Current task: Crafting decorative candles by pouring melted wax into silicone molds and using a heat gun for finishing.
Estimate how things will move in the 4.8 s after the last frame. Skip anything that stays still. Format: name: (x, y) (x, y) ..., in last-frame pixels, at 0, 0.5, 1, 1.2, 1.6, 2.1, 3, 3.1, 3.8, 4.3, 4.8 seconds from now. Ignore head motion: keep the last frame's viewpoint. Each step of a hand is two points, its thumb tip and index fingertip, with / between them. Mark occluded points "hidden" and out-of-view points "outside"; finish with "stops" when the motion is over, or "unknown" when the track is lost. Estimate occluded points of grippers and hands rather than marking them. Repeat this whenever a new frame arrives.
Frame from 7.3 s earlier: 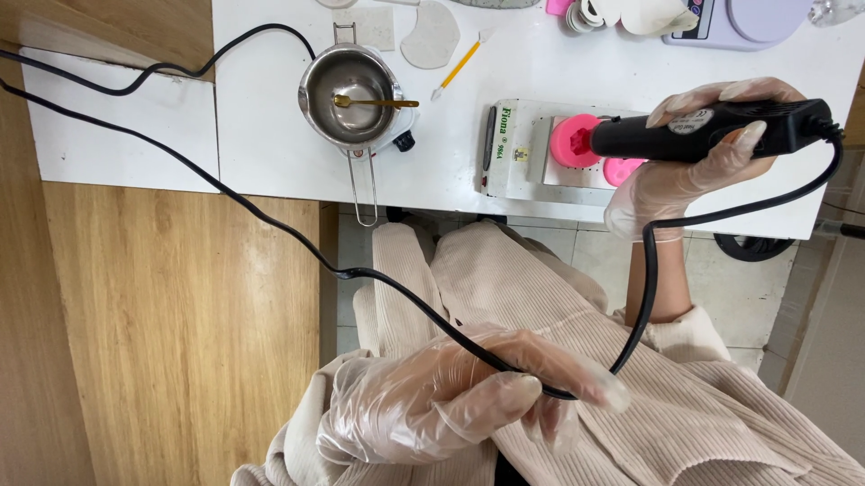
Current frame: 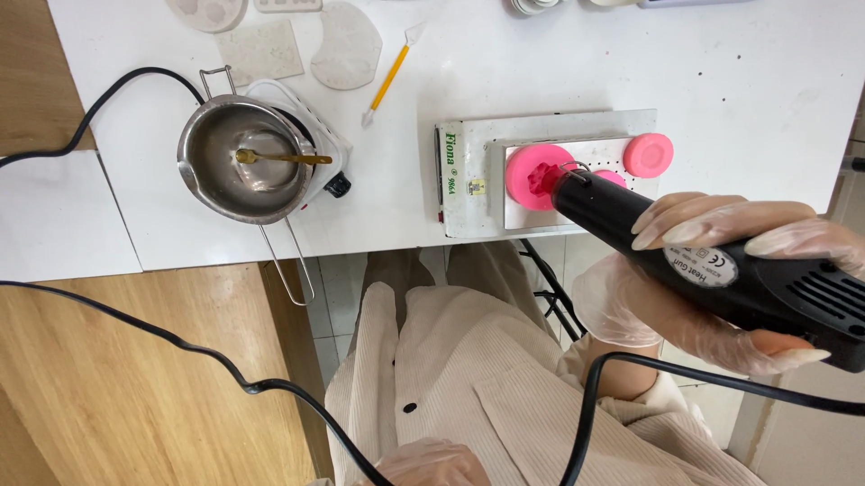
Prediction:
black heat gun: (703, 263) (725, 268) (773, 299) (794, 290) (781, 278) (796, 294) (663, 179) (663, 181) (626, 346) outside (114, 314)
gold stirring spoon: (284, 158) (284, 158) (284, 158) (284, 158) (284, 158) (284, 158) (284, 158) (284, 158) (284, 158) (284, 158) (260, 153)
right hand: (796, 340)/(763, 239) (838, 378)/(789, 255) outside/(843, 289) (857, 391)/(853, 284) (830, 356)/(811, 262) (846, 342)/(844, 262) (692, 77)/(657, 48) (688, 77)/(652, 48) (647, 284)/(622, 155) outside (295, 149)/(334, 139)

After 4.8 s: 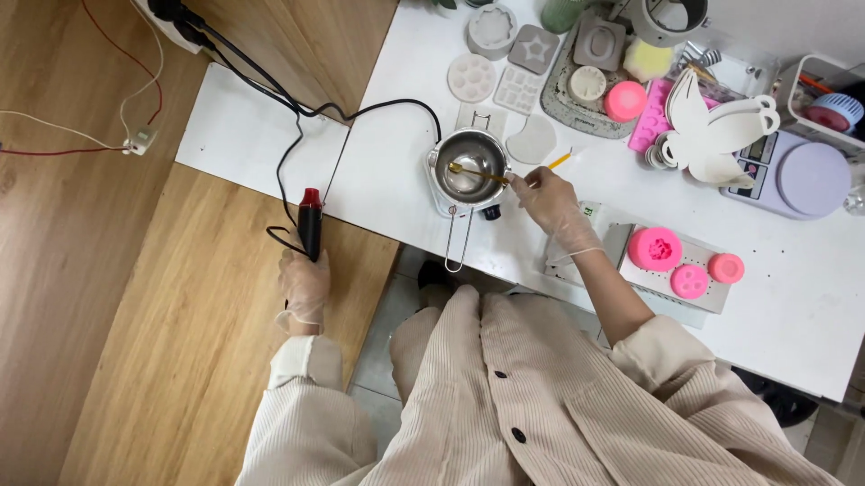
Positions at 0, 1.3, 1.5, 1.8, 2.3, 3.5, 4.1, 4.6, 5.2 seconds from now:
steel melting pot: (470, 167) (510, 162) (562, 171) (625, 199) (649, 214) (651, 216) stops
gold stirring spoon: (484, 174) (580, 146) (658, 165) (721, 205) (741, 228) (748, 235) stops
left hand: (326, 253)/(298, 244) (493, 225)/(477, 255) (532, 238)/(509, 266) (585, 267)/(559, 278) (606, 279)/(575, 289) stops
right hand: (511, 180)/(527, 188) (624, 147)/(599, 146) (712, 168)/(675, 164) (780, 213)/(737, 205) (793, 235)/(749, 225) (797, 246)/(751, 232) stops

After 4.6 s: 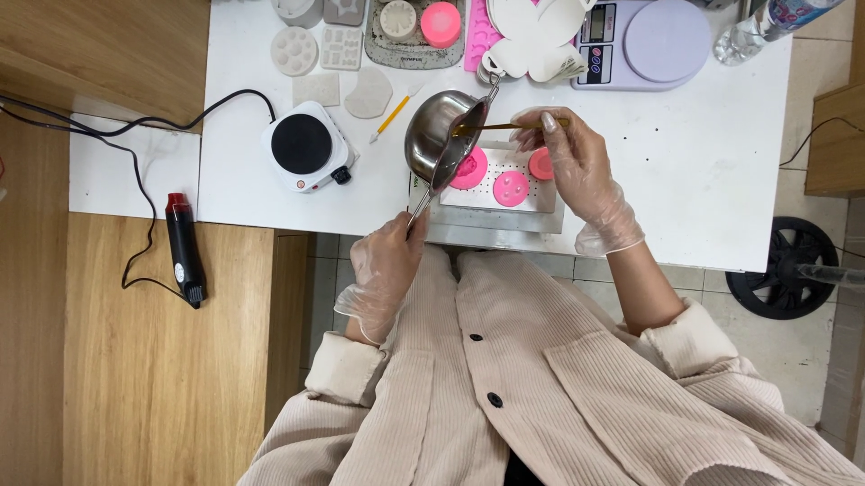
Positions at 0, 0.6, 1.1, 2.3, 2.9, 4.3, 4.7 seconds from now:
steel melting pot: (443, 136) (443, 137) (449, 136) (457, 134) (456, 128) (424, 126) (424, 125)
gold stirring spoon: (504, 126) (504, 125) (507, 124) (516, 114) (513, 127) (527, 152) (520, 167)
left hand: (425, 217)/(411, 228) (423, 214)/(409, 230) (426, 214)/(412, 230) (416, 207)/(395, 227) (413, 201)/(388, 218) (409, 204)/(399, 223) (409, 201)/(401, 223)
right hand: (546, 119)/(522, 122) (545, 120)/(519, 123) (542, 123)/(518, 122) (533, 127)/(527, 110) (537, 141)/(527, 128) (560, 163)/(555, 155) (545, 175)/(543, 168)

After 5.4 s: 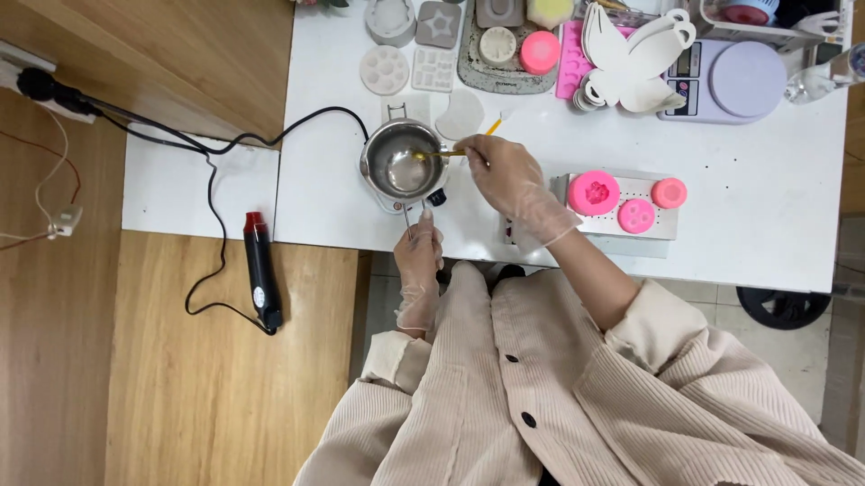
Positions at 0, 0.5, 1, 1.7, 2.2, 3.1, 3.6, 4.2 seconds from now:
gold stirring spoon: (446, 154) (414, 149) (430, 160) stops
round pink mold with several small cavities: (635, 215) (635, 215) (635, 215) (635, 215) (669, 221) (626, 219) (476, 194) (408, 192)
left hand: (428, 211)/(436, 239) (421, 207)/(432, 232) (425, 225)/(429, 230) (406, 238)/(389, 231) (556, 264)/(529, 244) (577, 224)/(589, 224) (456, 207)/(462, 201) (394, 200)/(403, 194)
right hand: (469, 152)/(459, 147) (452, 153)/(448, 145) (508, 213)/(502, 180) (633, 232)/(679, 221) (648, 228)/(698, 213) (610, 239)/(664, 198) (473, 214)/(489, 161) (411, 212)/(398, 172)

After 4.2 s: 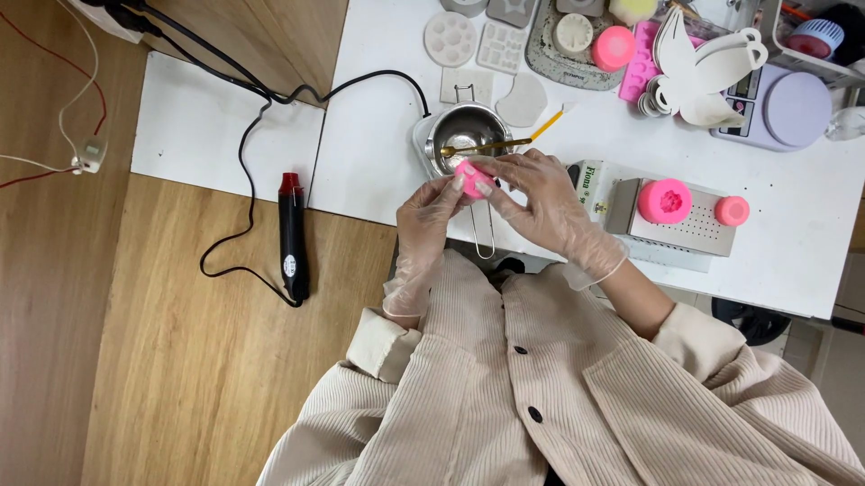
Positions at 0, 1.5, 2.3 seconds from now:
right hand: (479, 201)/(475, 157) (487, 178)/(483, 152) (506, 153)/(505, 158)

